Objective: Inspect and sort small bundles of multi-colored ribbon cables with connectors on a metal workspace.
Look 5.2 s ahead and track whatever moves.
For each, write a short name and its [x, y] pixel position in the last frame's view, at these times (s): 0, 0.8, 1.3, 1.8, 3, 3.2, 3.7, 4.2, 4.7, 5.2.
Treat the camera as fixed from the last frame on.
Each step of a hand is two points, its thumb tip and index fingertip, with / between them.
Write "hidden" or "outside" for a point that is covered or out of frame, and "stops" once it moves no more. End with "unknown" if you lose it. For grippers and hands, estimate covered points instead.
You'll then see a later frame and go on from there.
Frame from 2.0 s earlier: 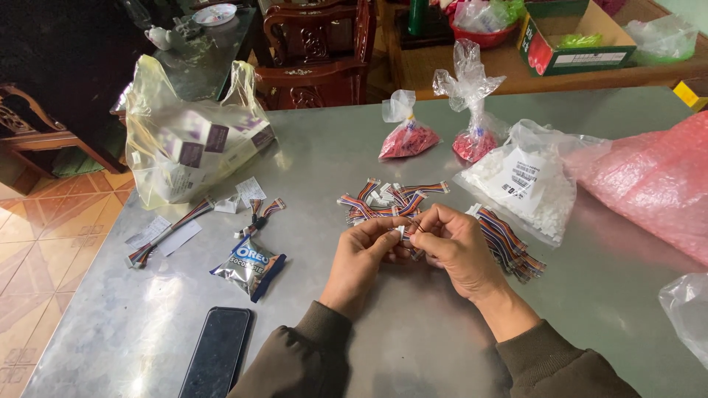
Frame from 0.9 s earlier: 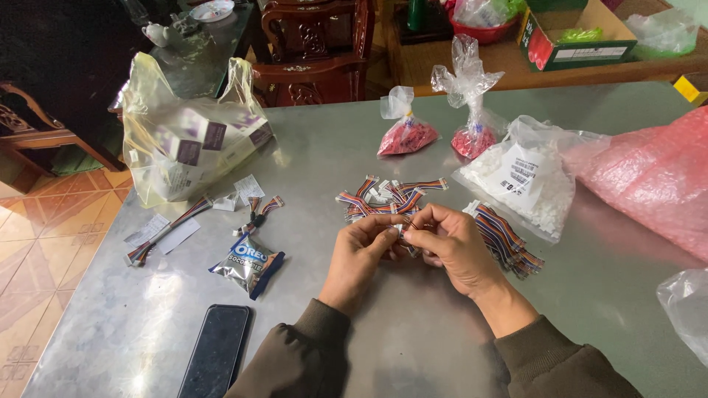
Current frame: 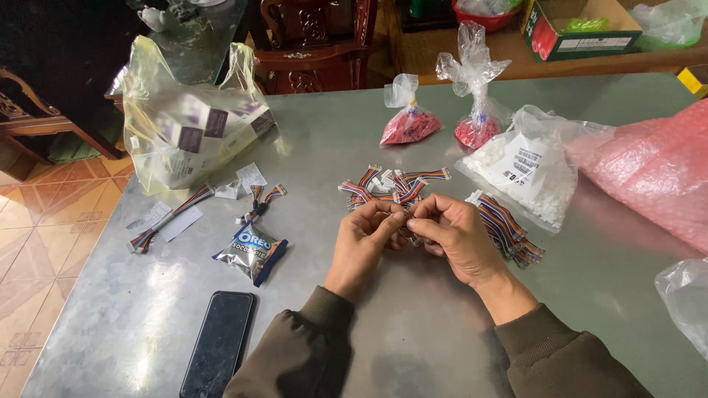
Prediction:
multi-colored ribbon cable with white connectors: [410, 227] [411, 226] [410, 226] [411, 228] [409, 227] [409, 228] [478, 213] hidden hidden hidden
left hand: [402, 214]/[405, 212] [402, 219]/[411, 209] [401, 221]/[410, 209] [399, 221]/[409, 209] [399, 219]/[410, 208] [400, 221]/[413, 209] [379, 229]/[380, 197] [381, 227]/[381, 211] [377, 216]/[380, 213] [383, 216]/[386, 213]
right hand: [405, 223]/[414, 223] [416, 228]/[422, 226] [411, 224]/[418, 226] [407, 224]/[416, 220] [407, 227]/[416, 226] [405, 224]/[412, 225] [474, 203]/[480, 201] [440, 189]/[437, 166] [431, 200]/[430, 196] [430, 199]/[433, 204]

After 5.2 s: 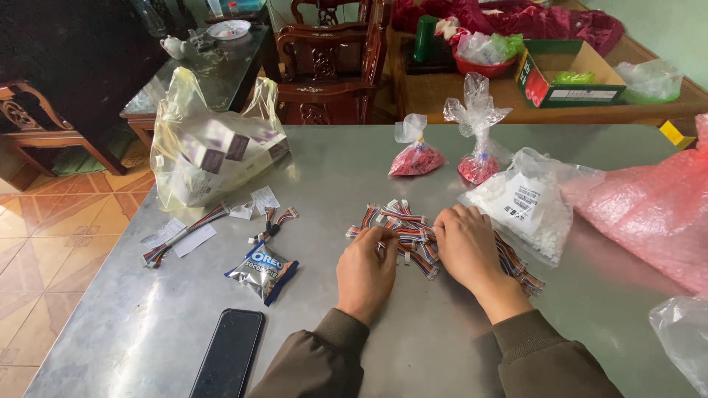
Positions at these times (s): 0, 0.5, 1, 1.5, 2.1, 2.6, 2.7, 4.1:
multi-colored ribbon cable with white connectors: [436, 209] [438, 211] [415, 222] [413, 227] [417, 231] [417, 229] [428, 237] [421, 235]
left hand: [393, 242]/[395, 239] [396, 247]/[397, 240] [410, 247]/[407, 243] [406, 245]/[408, 248] [407, 245]/[408, 246] [407, 245]/[409, 248] [408, 259]/[409, 252] [399, 240]/[402, 228]
right hand: [436, 228]/[439, 234] [447, 216]/[449, 212] [419, 242]/[428, 218] [423, 231]/[433, 220] [429, 224]/[431, 235] [418, 229]/[419, 231] [425, 225]/[420, 227] [411, 241]/[416, 241]

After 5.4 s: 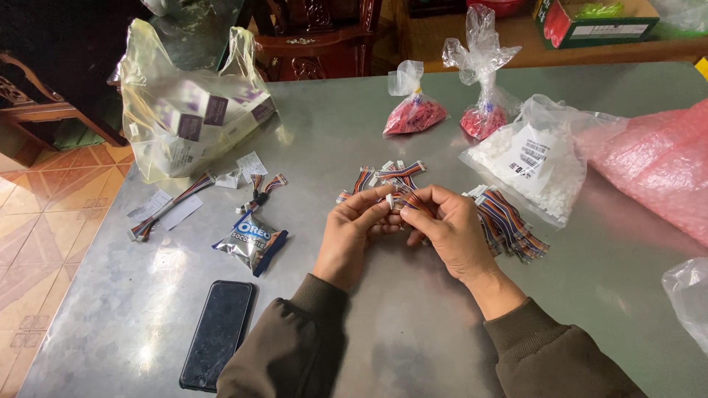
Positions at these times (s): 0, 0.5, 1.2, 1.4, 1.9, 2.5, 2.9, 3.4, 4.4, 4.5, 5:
left hand: [388, 203]/[393, 188] [388, 208]/[394, 194] [393, 203]/[398, 200] [394, 202]/[397, 202] [398, 205]/[403, 205] [394, 211]/[401, 193] stops

